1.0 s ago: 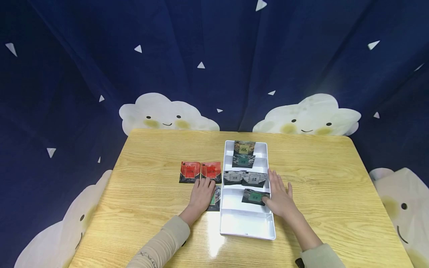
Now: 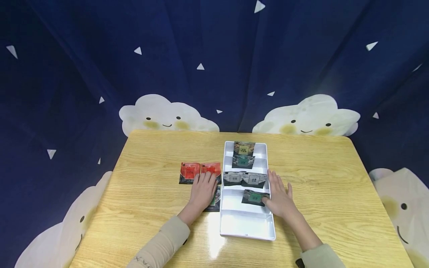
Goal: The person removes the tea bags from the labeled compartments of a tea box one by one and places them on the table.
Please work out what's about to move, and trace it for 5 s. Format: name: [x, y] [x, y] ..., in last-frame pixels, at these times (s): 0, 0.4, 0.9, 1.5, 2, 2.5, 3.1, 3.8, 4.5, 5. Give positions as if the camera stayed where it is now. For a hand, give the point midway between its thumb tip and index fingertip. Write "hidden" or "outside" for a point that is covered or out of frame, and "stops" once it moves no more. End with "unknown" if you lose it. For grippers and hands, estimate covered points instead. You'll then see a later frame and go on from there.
green tea bag: [255, 198] [255, 198] [255, 198] [255, 198] [255, 198] [256, 197] [246, 187] [225, 181] [200, 183] [188, 191]
left hand: [217, 180] [231, 178] [251, 188] [258, 189] [258, 190] [253, 190] [244, 182] [221, 175] [196, 178] [187, 183]

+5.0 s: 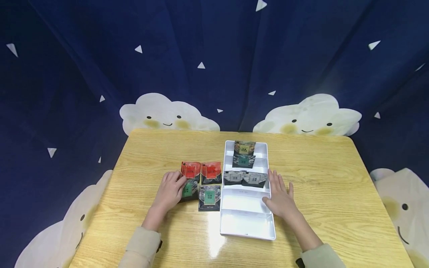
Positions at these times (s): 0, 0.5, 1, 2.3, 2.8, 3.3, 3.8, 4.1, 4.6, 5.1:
left hand: [187, 183] [186, 187] [188, 186] [189, 185] [190, 182] [202, 175] [221, 180] [224, 181] [224, 182] unknown

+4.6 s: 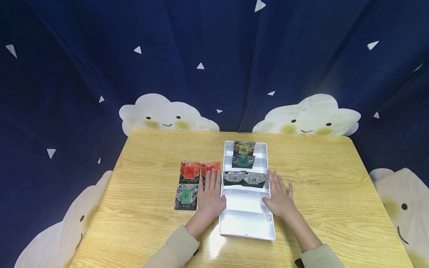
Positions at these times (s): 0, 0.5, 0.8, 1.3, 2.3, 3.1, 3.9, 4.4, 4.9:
gray tea bag: [254, 180] [254, 180] [254, 180] [254, 180] [250, 180] [250, 180] [275, 167] [287, 171] [278, 177]

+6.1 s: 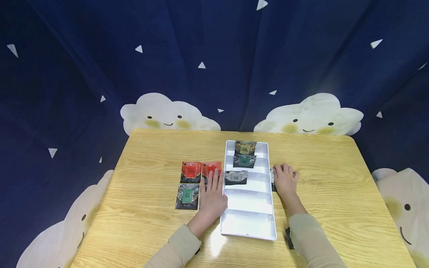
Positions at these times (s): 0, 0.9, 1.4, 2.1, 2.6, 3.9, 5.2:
gray tea bag: [235, 177] [235, 177] [235, 177] [235, 177] [235, 177] [234, 177] [277, 160]
right hand: [276, 169] [282, 161] [267, 159] [242, 170] [237, 172] [239, 172] [287, 152]

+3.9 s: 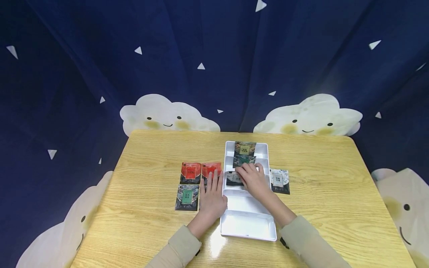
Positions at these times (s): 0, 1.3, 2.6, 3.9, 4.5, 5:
gray tea bag: [234, 178] [277, 160] [305, 183] [297, 182] [297, 182] [301, 183]
right hand: [239, 173] [286, 153] [311, 172] [301, 171] [303, 170] [294, 160]

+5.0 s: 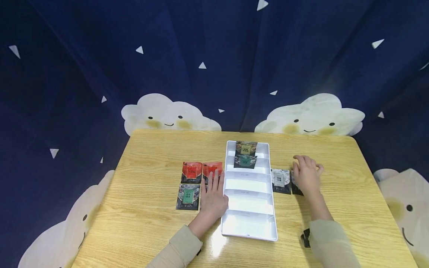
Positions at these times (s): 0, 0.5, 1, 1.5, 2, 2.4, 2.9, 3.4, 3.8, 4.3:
dark teal tea bag: [245, 162] [245, 162] [245, 162] [245, 162] [241, 161] [241, 161] [241, 161] [242, 159] [249, 153] [270, 155]
right hand: [296, 160] [273, 155] [255, 155] [246, 156] [244, 157] [244, 158] [244, 158] [247, 157] [256, 150] [280, 149]

